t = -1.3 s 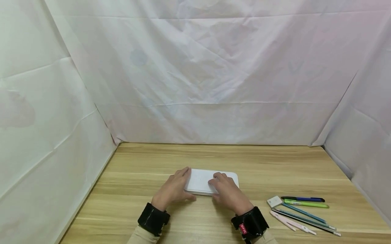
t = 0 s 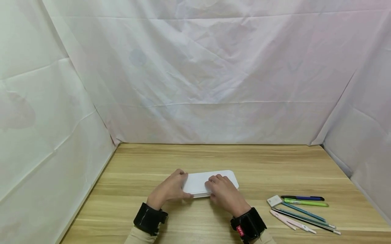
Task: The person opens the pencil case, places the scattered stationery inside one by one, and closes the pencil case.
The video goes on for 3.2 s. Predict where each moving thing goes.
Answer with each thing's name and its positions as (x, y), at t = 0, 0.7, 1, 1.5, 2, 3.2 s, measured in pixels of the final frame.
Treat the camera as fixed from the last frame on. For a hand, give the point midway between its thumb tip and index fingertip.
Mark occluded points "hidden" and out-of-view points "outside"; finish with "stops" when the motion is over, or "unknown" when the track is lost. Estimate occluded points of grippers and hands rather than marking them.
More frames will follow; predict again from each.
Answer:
left hand: (190, 187) (192, 183) (192, 177) (192, 174) (192, 175) (193, 182)
right hand: (210, 193) (212, 187) (212, 183) (212, 181) (212, 181) (212, 186)

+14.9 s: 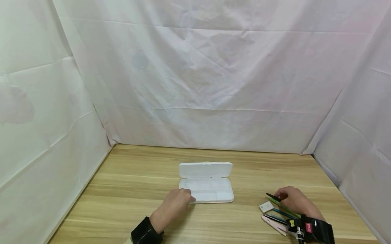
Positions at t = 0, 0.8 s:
blue and black pen: (284, 201) (266, 188)
right hand: (279, 203) (261, 190)

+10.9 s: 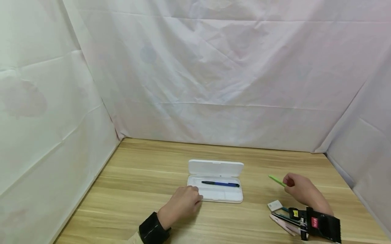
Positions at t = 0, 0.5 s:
green pen: (288, 188) (275, 180)
right hand: (287, 187) (273, 181)

